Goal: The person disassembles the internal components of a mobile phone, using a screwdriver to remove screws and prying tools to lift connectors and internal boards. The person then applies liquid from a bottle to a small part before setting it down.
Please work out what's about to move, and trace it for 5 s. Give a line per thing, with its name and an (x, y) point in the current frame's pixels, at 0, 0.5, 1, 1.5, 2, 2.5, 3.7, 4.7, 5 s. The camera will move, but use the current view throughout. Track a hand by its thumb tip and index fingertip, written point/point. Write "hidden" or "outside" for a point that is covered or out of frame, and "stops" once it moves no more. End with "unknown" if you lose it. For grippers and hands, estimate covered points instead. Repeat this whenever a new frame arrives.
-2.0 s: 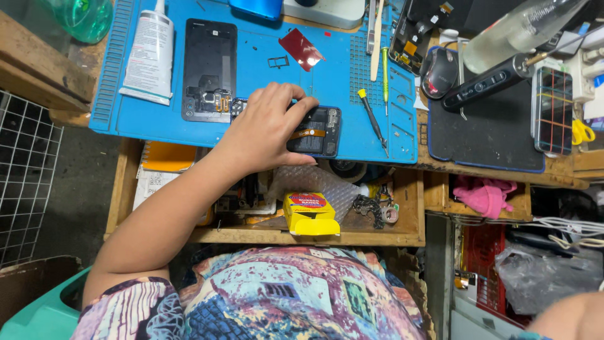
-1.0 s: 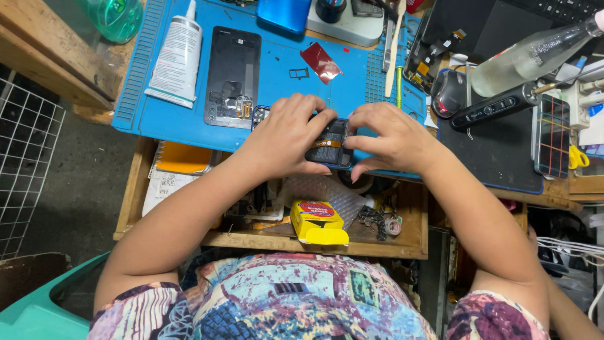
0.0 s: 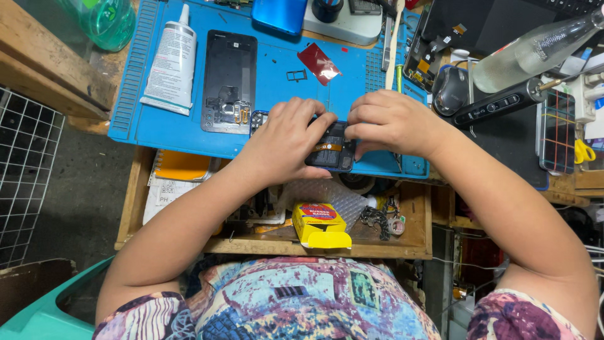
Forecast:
right hand: (358, 155)/(350, 135) (361, 136)/(343, 137) (357, 144)/(346, 139) (367, 149)/(349, 149) (359, 150)/(351, 147) (378, 128)/(378, 118) (471, 255)/(473, 250) outside (395, 299)/(373, 294)

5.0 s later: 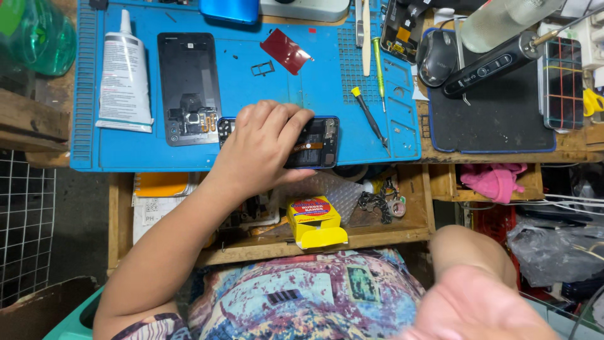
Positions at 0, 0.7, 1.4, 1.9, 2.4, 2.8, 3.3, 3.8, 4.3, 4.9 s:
flat metal pry tool: (360, 21) outside (398, 20) (366, 111) (388, 119) (388, 140) (391, 136) (394, 131) (383, 140) (399, 131)
right hand: (383, 305)/(361, 301) (353, 16)/outside (399, 43)/(402, 25) (372, 118)/(360, 99) (394, 141)/(384, 119) (394, 147)/(390, 146) (372, 133)/(360, 116) (356, 124)/(357, 113) (353, 124)/(352, 118) (353, 126)/(353, 123)

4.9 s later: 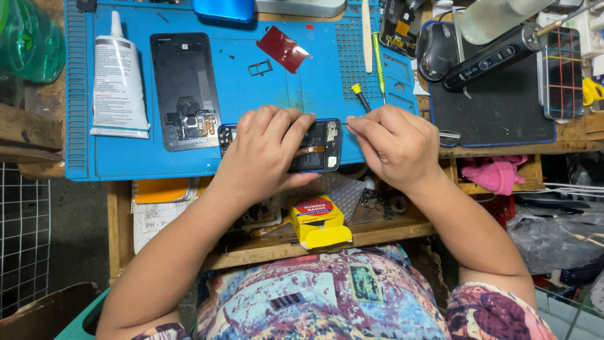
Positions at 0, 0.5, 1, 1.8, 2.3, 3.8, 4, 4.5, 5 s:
flat metal pry tool: (401, 131) (398, 126) (410, 118) (363, 100) (364, 97) (367, 106) (365, 104) (362, 132) (357, 146)
left hand: (313, 178)/(309, 116) (314, 178)/(308, 117) (314, 178)/(308, 118) (311, 179)/(322, 127) (312, 179)/(324, 129) (311, 180)/(331, 121) stops
right hand: (352, 127)/(353, 124) (348, 126)/(346, 121) (353, 127)/(342, 120) (345, 120)/(341, 114) (345, 123)/(340, 118) (346, 129)/(343, 125) (346, 127)/(340, 126) (345, 142)/(339, 117) (335, 154)/(339, 126)

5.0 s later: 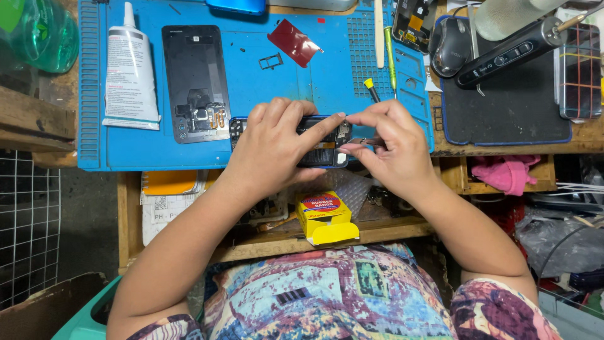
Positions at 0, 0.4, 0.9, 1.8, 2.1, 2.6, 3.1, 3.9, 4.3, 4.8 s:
flat metal pry tool: (368, 142) (360, 130) (363, 126) (368, 110) (371, 113) (367, 111) (365, 102) (374, 113) (412, 124) (462, 140)
small black speaker module: (343, 142) (343, 142) (343, 142) (343, 142) (343, 142) (343, 142) (345, 142) (350, 155) (364, 147) (385, 135)
black screwdriver with yellow cap: (374, 93) (374, 93) (374, 93) (374, 93) (374, 93) (374, 93) (374, 93) (388, 80) (401, 87) (474, 91)
left hand: (319, 173)/(341, 114) (319, 173)/(339, 114) (319, 173)/(339, 115) (319, 172)/(341, 114) (319, 172)/(342, 113) (320, 172)/(341, 113) (321, 171)/(340, 116) (322, 172)/(342, 114) (321, 174)/(340, 112) (318, 174)/(319, 105)
right hand: (345, 148)/(351, 120) (342, 149)/(353, 122) (347, 138)/(353, 122) (347, 129)/(352, 118) (348, 129)/(357, 120) (346, 128)/(351, 115) (347, 129)/(351, 121) (357, 146)/(357, 130) (392, 158)/(387, 155) (393, 153)/(390, 157)

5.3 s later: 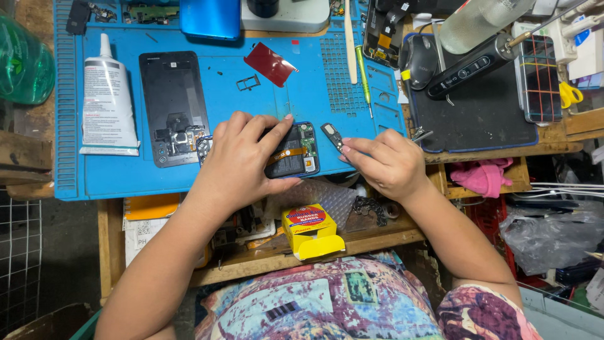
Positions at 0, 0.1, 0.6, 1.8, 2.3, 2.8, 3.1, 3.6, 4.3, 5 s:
flat metal pry tool: (412, 141) (414, 139) (400, 131) (389, 71) (373, 90) (376, 74) (377, 74) (376, 73) (375, 72) (347, 120)
black screwdriver with yellow cap: (412, 104) (407, 103) (376, 97) stops
right hand: (346, 157)/(347, 150) (348, 158)/(346, 150) (380, 131)/(376, 117) (401, 94)/(399, 77) (386, 105)/(382, 87) (392, 101)/(377, 85) (390, 95)/(382, 81) (382, 109)/(384, 93) (378, 77)/(383, 62) (341, 124)/(333, 104)

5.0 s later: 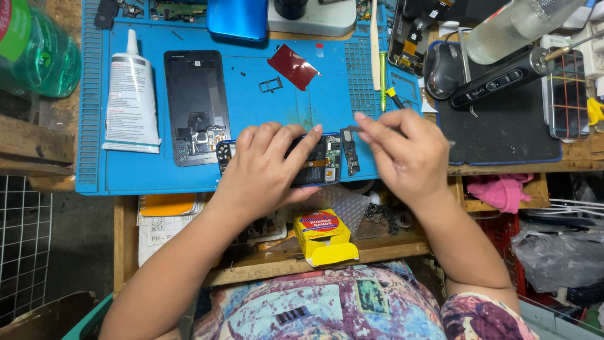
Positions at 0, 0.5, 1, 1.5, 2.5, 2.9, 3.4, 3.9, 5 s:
flat metal pry tool: (373, 131) (383, 145) (386, 151) (394, 144) (378, 140) (396, 136) (393, 144) (386, 132) (371, 121)
left hand: (312, 192)/(316, 128) (313, 190)/(317, 127) (313, 191)/(316, 127) (312, 190)/(318, 128) (313, 189)/(330, 142) stops
right hand: (365, 134)/(359, 114) (352, 144)/(350, 132) (351, 147)/(345, 133) (348, 143)/(345, 133) (345, 137)/(343, 128) (357, 140)/(349, 133) (352, 141)/(342, 132) (349, 137)/(340, 128) (348, 133)/(343, 126)

